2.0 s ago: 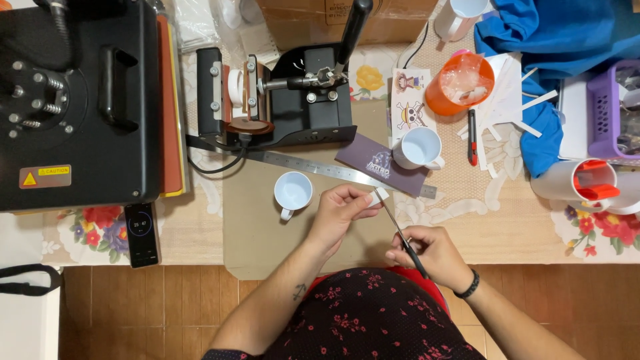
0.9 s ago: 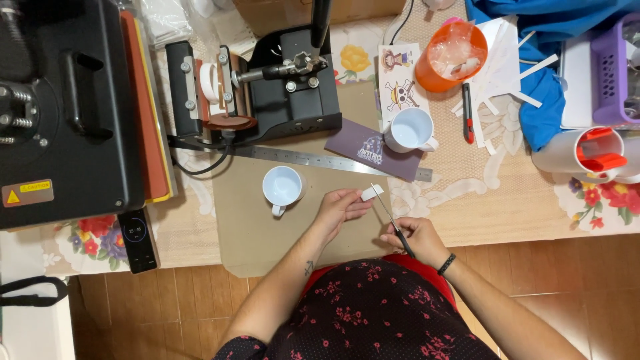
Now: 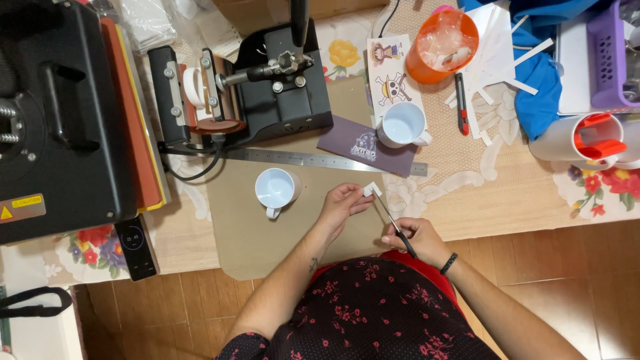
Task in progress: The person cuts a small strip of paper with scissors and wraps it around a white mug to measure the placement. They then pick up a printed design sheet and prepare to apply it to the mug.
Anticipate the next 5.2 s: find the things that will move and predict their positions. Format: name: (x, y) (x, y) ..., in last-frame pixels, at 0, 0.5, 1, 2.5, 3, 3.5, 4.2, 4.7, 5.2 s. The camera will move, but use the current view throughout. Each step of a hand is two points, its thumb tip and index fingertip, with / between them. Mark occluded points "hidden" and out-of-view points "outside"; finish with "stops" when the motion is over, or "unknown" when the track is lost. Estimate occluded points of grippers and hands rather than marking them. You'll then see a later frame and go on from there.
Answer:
small white paper strip: (370, 189) (368, 185) (373, 187) (376, 185) (379, 185) (383, 187) stops
left hand: (362, 191)/(363, 190) (360, 187)/(361, 187) (364, 188)/(365, 189) (368, 184)/(368, 185) (371, 184)/(372, 184) (374, 186)/(375, 185) (378, 187)/(378, 188) stops
right hand: (383, 239)/(387, 234) (392, 220)/(390, 228) (379, 230)/(384, 237) (392, 237)/(398, 238) stops

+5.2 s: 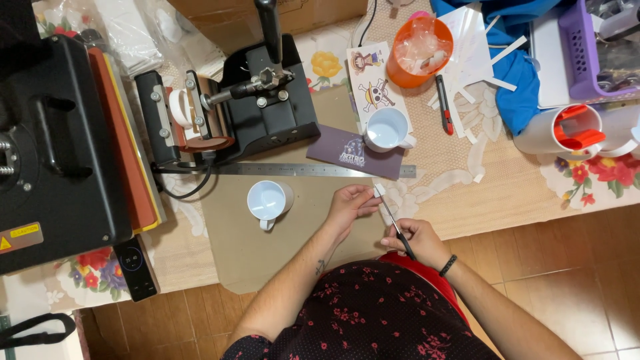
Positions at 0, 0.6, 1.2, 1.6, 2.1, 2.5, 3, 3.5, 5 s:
black-handled scissors: (398, 230) (399, 231) (413, 232) (458, 230) (499, 176) (504, 172) stops
small white paper strip: (378, 191) (378, 193) (384, 194) (393, 193) (405, 185) (438, 166) (450, 156) (464, 143) (383, 201)
left hand: (372, 190)/(373, 190) (373, 192)/(374, 191) (385, 184)/(384, 189) (395, 181)/(392, 185) (404, 174)/(413, 175) (439, 157)/(446, 155) (489, 115)/(497, 111) (460, 136)/(462, 137) (378, 203)/(381, 195)
right hand: (383, 242)/(388, 238) (385, 244)/(392, 239) (406, 238)/(407, 245) (451, 241)/(452, 235) (499, 190)/(501, 177) (475, 181)/(475, 175) (481, 177)/(480, 174) (470, 147)/(474, 140) (385, 202)/(386, 199)

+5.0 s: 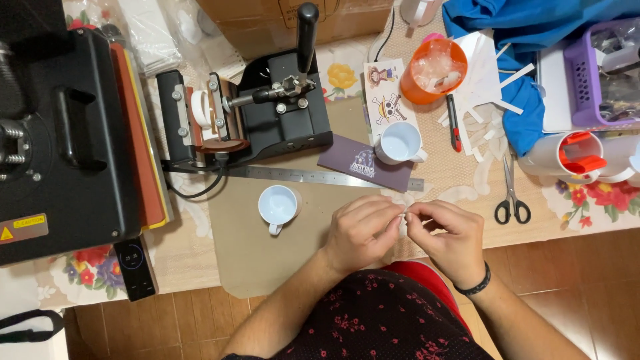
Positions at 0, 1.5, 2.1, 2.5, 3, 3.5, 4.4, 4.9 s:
white mug: (399, 143) (399, 143) (399, 143) (396, 144) (416, 173) (392, 218) (363, 232) (365, 213)
purple printed design sheet: (365, 163) (365, 163) (365, 163) (365, 163) (362, 173) (355, 205) (401, 242) (366, 213)
left hand: (401, 217)/(405, 209) (386, 207)/(388, 203) (352, 196)/(356, 202) (349, 178)/(346, 182) (357, 182)/(354, 182) (359, 204)/(363, 188) (342, 200)/(371, 199) (341, 210)/(342, 191)
right hand: (405, 215)/(406, 213) (418, 201)/(409, 209) (417, 175)/(445, 138) (399, 166)/(404, 139) (425, 172)/(443, 132) (399, 216)/(398, 164) (412, 240)/(384, 172) (384, 229)/(391, 176)

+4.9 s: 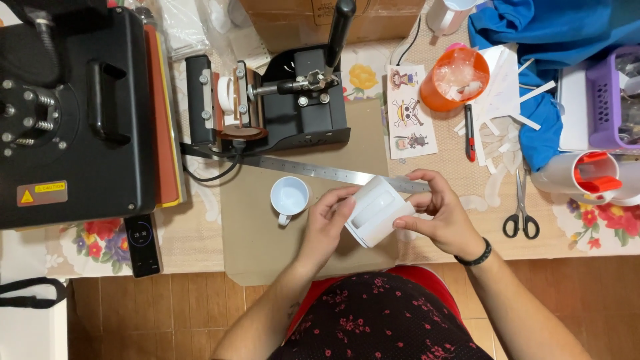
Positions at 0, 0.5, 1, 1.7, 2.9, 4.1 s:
white mug: (377, 211) (368, 215) (369, 212) (364, 206) (372, 197) (366, 190)
purple printed design sheet: (379, 211) (365, 202) (366, 197) (356, 189) (368, 178) (365, 196)
left hand: (355, 204)/(357, 187) (376, 249)/(358, 197) (372, 248)/(358, 199) (369, 243)/(348, 191) (364, 227)/(365, 187) (369, 226)/(354, 169)
right hand: (395, 228)/(407, 177) (391, 245)/(422, 202) (389, 245)/(423, 203) (394, 231)/(422, 192) (398, 183)/(413, 152) (391, 209)/(421, 169)

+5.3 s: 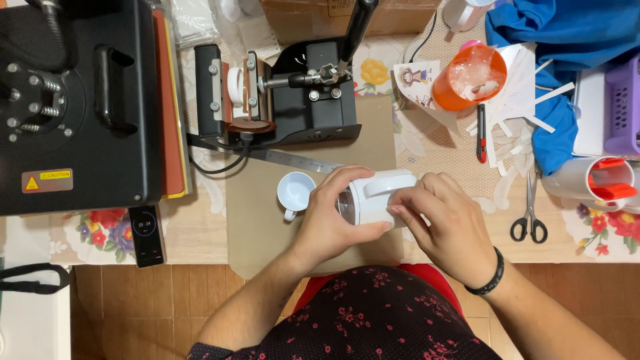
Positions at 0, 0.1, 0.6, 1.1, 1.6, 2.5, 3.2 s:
white mug: (378, 198) (379, 197) (378, 197) (372, 197) (371, 210) (376, 217) (386, 217)
small white tape piece: hidden hidden hidden hidden (497, 171) (516, 152) (488, 173)
left hand: (387, 226)/(373, 174) (387, 225)/(372, 174) (385, 226)/(371, 174) (379, 224)/(361, 178) (378, 234)/(359, 197) (384, 241)/(367, 204) (391, 242)/(377, 204)
right hand: (395, 205)/(396, 203) (393, 205)/(395, 203) (387, 216)/(420, 167) (397, 222)/(421, 179) (501, 178)/(506, 172) (514, 151)/(514, 150) (495, 178)/(492, 174)

